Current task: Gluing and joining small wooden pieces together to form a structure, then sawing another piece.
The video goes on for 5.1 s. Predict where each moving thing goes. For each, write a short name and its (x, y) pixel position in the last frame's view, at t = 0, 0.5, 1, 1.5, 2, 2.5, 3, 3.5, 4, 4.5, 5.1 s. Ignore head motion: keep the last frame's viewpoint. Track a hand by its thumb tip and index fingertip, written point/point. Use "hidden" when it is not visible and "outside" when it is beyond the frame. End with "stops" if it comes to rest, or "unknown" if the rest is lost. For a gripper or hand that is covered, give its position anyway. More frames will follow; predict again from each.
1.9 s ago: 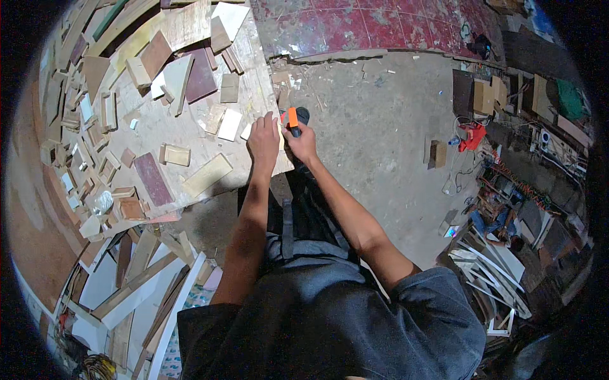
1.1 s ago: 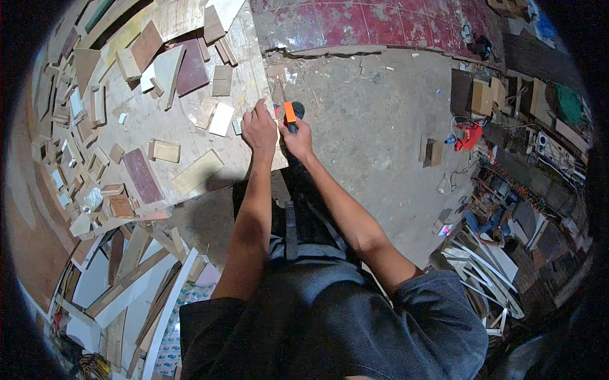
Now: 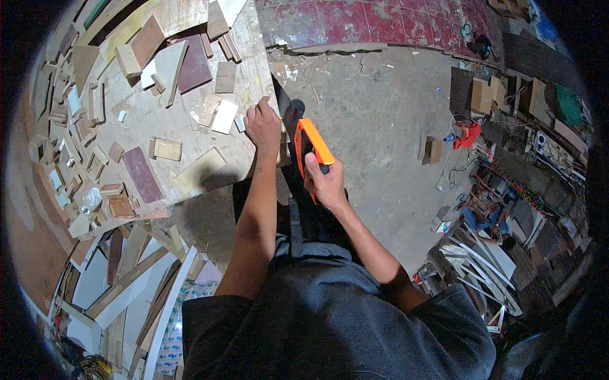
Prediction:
hand saw with orange handle: (301, 131) (290, 121) (288, 120) (288, 123) (292, 122) (294, 127) (296, 129) (296, 125) (314, 113) (302, 116) (294, 118)
right hand: (307, 155)/(305, 162) (290, 145)/(296, 152) (285, 143)/(290, 147) (287, 147)/(289, 151) (295, 144)/(297, 155) (298, 150)/(300, 163) (297, 150)/(300, 163) (297, 146)/(303, 161) (325, 144)/(322, 156) (293, 131)/(296, 132) (286, 128)/(288, 132)

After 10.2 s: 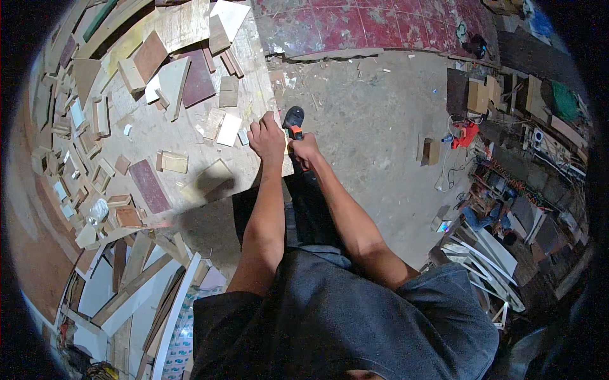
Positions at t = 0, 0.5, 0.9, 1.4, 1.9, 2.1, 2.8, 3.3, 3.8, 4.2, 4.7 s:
hand saw with orange handle: (295, 130) (328, 124) (319, 132) (336, 166) (320, 227) (305, 241) (285, 215) (258, 139) (264, 111) (274, 107) (272, 115)
thin small wood strip: hidden hidden (317, 163) (317, 203) (294, 269) (287, 285) (223, 322) (180, 329) (162, 326) (153, 311) (158, 297)
small flat pale wood piece: (286, 140) (290, 140) (282, 143) (272, 146) (272, 146) (272, 146) (272, 146) hidden hidden hidden hidden
left hand: (272, 116)/(271, 111) (273, 117)/(273, 111) (267, 121)/(263, 117) (307, 195)/(307, 188) (281, 266)/(289, 258) (272, 286)/(278, 274) (213, 328)/(210, 314) (174, 335)/(170, 318) (159, 330)/(156, 320) (153, 316)/(150, 307) (157, 303)/(156, 294)
right hand: (288, 138)/(293, 144) (318, 138)/(320, 141) (320, 164)/(323, 163) (322, 217)/(327, 206) (307, 278)/(312, 267) (298, 289)/(302, 278) (272, 254)/(281, 247) (252, 201)/(254, 191) (245, 170)/(250, 159) (264, 168)/(265, 160) (275, 182)/(273, 174)

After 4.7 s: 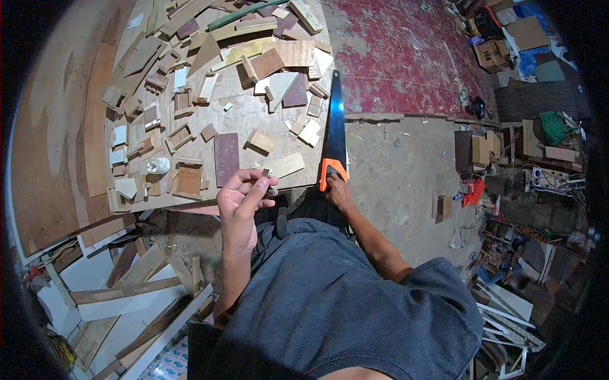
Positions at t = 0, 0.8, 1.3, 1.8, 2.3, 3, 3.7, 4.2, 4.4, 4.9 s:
thin small wood strip: (267, 174) (270, 179) (292, 188) (298, 183) (302, 186) (300, 192) (319, 210) (309, 195) (309, 200) (313, 192)
left hand: (263, 179)/(264, 174) (266, 183)/(267, 179) (283, 187)/(283, 184) (291, 186)/(289, 184) (296, 191)/(292, 186) (292, 201)/(290, 195) (306, 210)/(309, 192) (301, 198)/(297, 192) (310, 203)/(305, 191) (309, 197)/(304, 178)
right hand: (329, 191)/(329, 183) (321, 176)/(322, 171) (302, 191)/(298, 181) (305, 189)/(306, 181) (308, 190)/(312, 182) (306, 192)/(306, 193) (316, 194)/(307, 204) (316, 189)/(316, 187) (314, 205)/(314, 199) (320, 193)/(318, 195)

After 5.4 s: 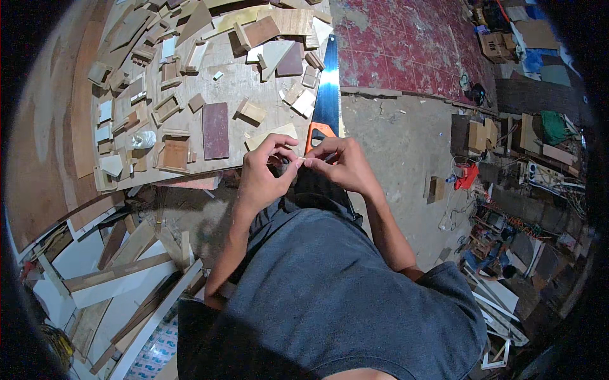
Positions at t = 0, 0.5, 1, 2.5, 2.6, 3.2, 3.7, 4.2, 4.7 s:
thin small wood strip: (302, 159) (300, 156) (301, 159) (274, 129) (270, 130) (262, 110) (268, 103) (274, 107) (268, 99)
small pale wooden assembly with raised end: (250, 111) (250, 111) (250, 111) (250, 111) (250, 111) (250, 111) (249, 105) (238, 89) (228, 75)
left hand: (297, 163)/(293, 145) (291, 160)/(289, 152) (289, 162)/(287, 154) (239, 163)/(238, 161) (240, 162)/(238, 158) (253, 115)/(251, 118) (252, 109)/(250, 114) (242, 106)/(243, 110) (237, 96)/(240, 104)
right hand: (310, 163)/(311, 159) (314, 159)/(313, 158) (314, 163)/(315, 163) (278, 118)/(279, 123) (275, 118)/(276, 123) (262, 107)/(262, 109) (270, 102)/(269, 104) (277, 98)/(277, 100) (272, 87)/(272, 89)

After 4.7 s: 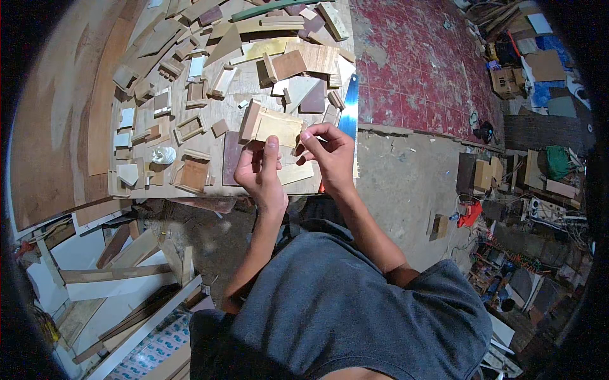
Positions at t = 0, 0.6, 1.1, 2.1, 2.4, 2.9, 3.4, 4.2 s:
thin small wood strip: (299, 144) (308, 138) (315, 145) (320, 166) (324, 166) (316, 166) (316, 168) (321, 159)
small pale wooden assembly with raised end: (272, 125) (276, 124) (278, 130) (288, 145) (287, 146) (282, 146) (286, 144) (286, 139)
left hand: (271, 138)/(272, 146) (274, 139)/(272, 138) (274, 145)/(274, 145) (281, 157)/(283, 159) (279, 161)/(281, 159) (275, 161)/(278, 162) (277, 160)/(281, 159) (278, 152)/(284, 157)
right hand: (304, 134)/(303, 135) (312, 130)/(309, 115) (320, 133)/(317, 125) (332, 145)/(331, 141) (331, 146)/(332, 138) (326, 148)/(327, 142) (334, 144)/(332, 142) (329, 138)/(333, 130)

